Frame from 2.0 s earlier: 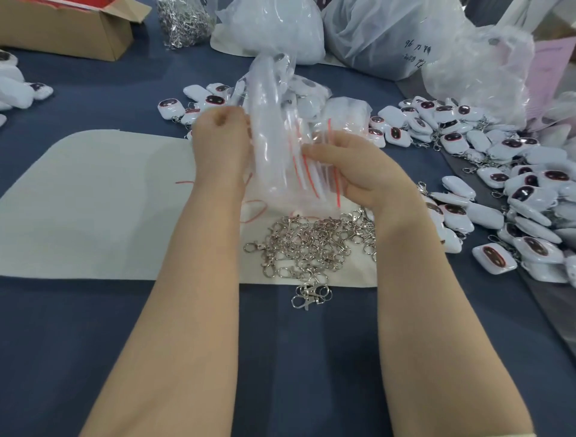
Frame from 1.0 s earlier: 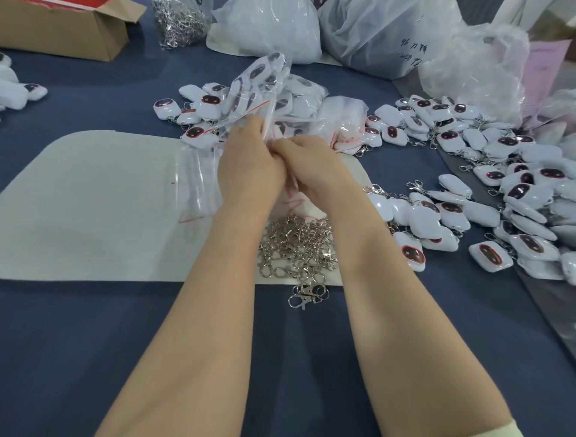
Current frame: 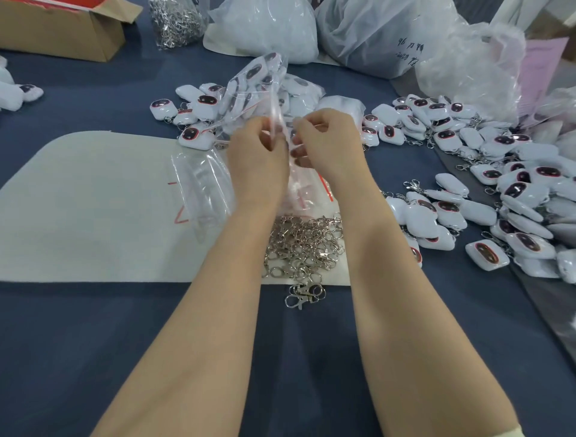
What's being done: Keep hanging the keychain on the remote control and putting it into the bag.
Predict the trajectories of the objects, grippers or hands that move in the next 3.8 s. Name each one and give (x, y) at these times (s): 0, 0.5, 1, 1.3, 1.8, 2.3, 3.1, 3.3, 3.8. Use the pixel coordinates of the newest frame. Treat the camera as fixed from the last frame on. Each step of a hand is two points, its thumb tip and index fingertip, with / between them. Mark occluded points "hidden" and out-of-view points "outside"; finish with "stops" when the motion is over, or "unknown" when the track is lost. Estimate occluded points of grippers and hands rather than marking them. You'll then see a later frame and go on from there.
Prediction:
clear zip bag with red seal: (277, 126) (281, 132) (285, 130) (284, 127) (282, 130) (285, 131) (286, 125) (281, 125) (298, 136)
left hand: (279, 129)/(285, 127) (296, 149)/(301, 156) (303, 150)/(299, 155) (306, 147)/(297, 150) (291, 151)/(303, 155) (302, 148)/(302, 155) (303, 143)/(297, 146) (299, 147)/(293, 149) (275, 131)/(274, 125)
right hand: (296, 125)/(294, 133) (297, 136)/(294, 139) (298, 141)/(298, 162) (301, 145)/(293, 159) (301, 146)/(303, 160) (305, 147)/(298, 162) (308, 144)/(300, 156) (304, 140)/(295, 145) (339, 127)/(338, 125)

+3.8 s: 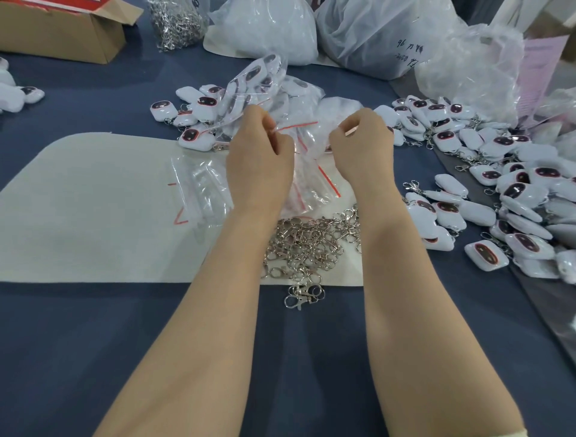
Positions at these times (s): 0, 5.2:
left hand: (275, 132)/(274, 126) (290, 105)/(316, 130)
right hand: (338, 128)/(338, 127) (351, 85)/(339, 100)

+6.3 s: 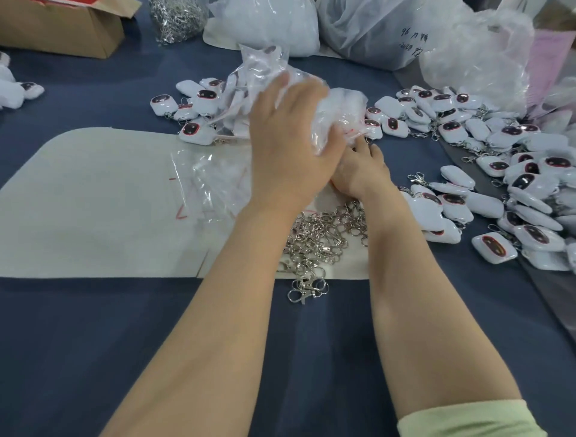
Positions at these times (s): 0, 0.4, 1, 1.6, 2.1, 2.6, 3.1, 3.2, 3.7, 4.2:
clear zip bag with red seal: (284, 90) (253, 148) (250, 152) (250, 157) (249, 160) (249, 160) (250, 160) (249, 159) (257, 154) (254, 155)
white remote with keychain: hidden hidden hidden (344, 106) (335, 139) (326, 138) (325, 137) (325, 137) (320, 81) hidden
left hand: (331, 118)/(320, 88) (315, 179)/(302, 149) (301, 158)/(290, 163) (310, 172)/(296, 156) (311, 175)/(295, 161) (313, 175)/(297, 157) (311, 175)/(297, 157) (311, 175)/(297, 157) (299, 136)/(312, 146) (290, 122)/(298, 125)
right hand: (327, 157)/(336, 138) (338, 150)/(346, 146) (343, 148)/(352, 149) (336, 121)/(346, 103) (327, 131)/(325, 131) (326, 132)/(316, 131) (317, 149)/(309, 135) (317, 149)/(310, 134) (314, 91)/(322, 91) (316, 130)/(309, 117)

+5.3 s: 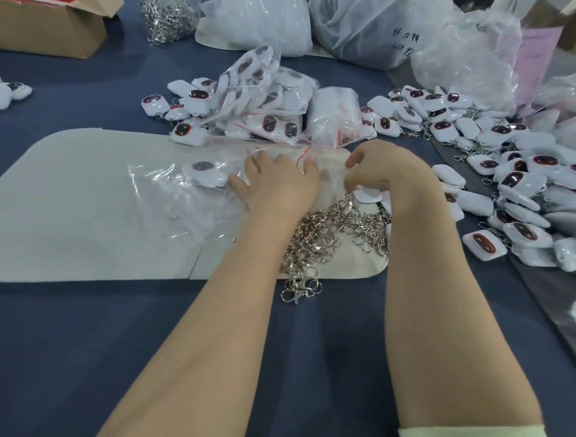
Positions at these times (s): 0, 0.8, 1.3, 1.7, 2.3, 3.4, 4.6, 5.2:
clear zip bag with red seal: (234, 169) (231, 169) (237, 169) (237, 169) (232, 169) (220, 170) (241, 168) (240, 166)
white remote with keychain: (368, 193) (276, 128) (297, 141) (295, 141) (290, 139) (304, 117) (230, 162) (230, 162)
white remote with keychain: (418, 212) (418, 212) (418, 212) (418, 212) (418, 212) hidden hidden (321, 128)
left hand: (303, 159)/(277, 160) (283, 131)/(293, 136) (299, 157)/(296, 145) (299, 153)/(296, 142) (287, 162)/(301, 151) (272, 129)/(273, 123) (315, 158)/(308, 161) (302, 128)/(307, 139)
right hand: (349, 184)/(350, 171) (312, 123)/(305, 114) (285, 144)/(283, 143) (291, 141)/(282, 139) (288, 156)/(282, 139) (291, 121)/(315, 106) (359, 171)/(360, 165) (326, 120)/(313, 118)

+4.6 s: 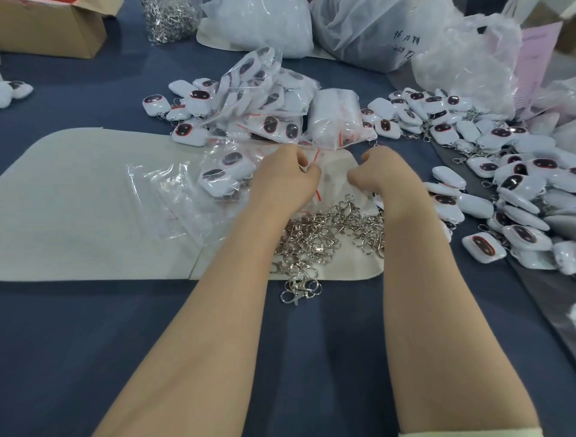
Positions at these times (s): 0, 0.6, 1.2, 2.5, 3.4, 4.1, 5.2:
clear zip bag with red seal: (241, 169) (240, 167) (227, 169) (227, 168) (239, 166) (224, 163) (236, 171)
white remote with keychain: hidden (322, 129) (295, 127) (300, 127) (327, 144) hidden (245, 171)
white remote with keychain: hidden hidden (419, 203) (419, 203) (419, 203) (419, 203) (386, 187)
left hand: (316, 159)/(309, 162) (303, 129)/(308, 140) (283, 134)/(277, 131) (286, 140)/(284, 133) (301, 156)/(302, 152) (293, 117)/(290, 113) (306, 157)/(306, 158)
right hand: (359, 173)/(361, 166) (327, 121)/(314, 119) (301, 136)/(295, 135) (285, 135)/(291, 135) (314, 134)/(318, 141) (289, 144)/(283, 153) (370, 178)/(371, 166)

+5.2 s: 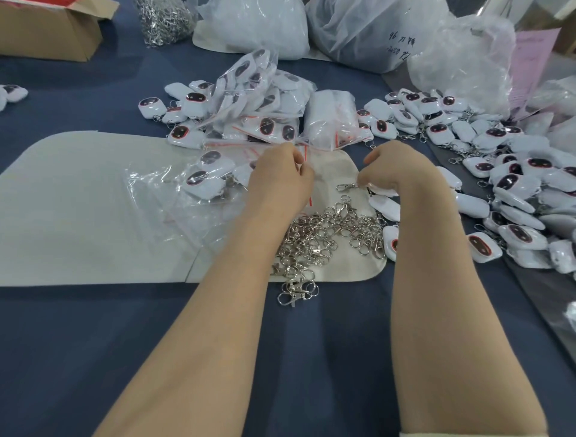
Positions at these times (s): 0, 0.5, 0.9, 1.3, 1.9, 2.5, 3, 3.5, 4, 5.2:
clear zip bag with red seal: (232, 173) (233, 173) (225, 172) (225, 172) (227, 171) (224, 171) (223, 170) (224, 171) (223, 170) (216, 169)
white remote with keychain: (383, 188) (317, 123) (297, 136) (295, 139) (300, 141) (298, 135) (292, 137) (299, 137) (294, 135) (285, 134)
left hand: (303, 158)/(302, 159) (314, 136)/(322, 157) (299, 148)/(301, 139) (286, 136)/(296, 146) (284, 138)/(296, 131) (278, 141)/(295, 121) (282, 128)/(285, 126) (284, 134)/(296, 117) (284, 129)/(291, 120) (262, 124)/(261, 109)
right hand: (366, 179)/(367, 167) (327, 96)/(313, 101) (311, 142)/(309, 131) (303, 140)/(301, 137) (302, 132)/(299, 133) (299, 149)/(300, 133) (295, 143)/(292, 134) (304, 134)/(297, 130) (297, 149)/(292, 135) (285, 143)/(284, 150)

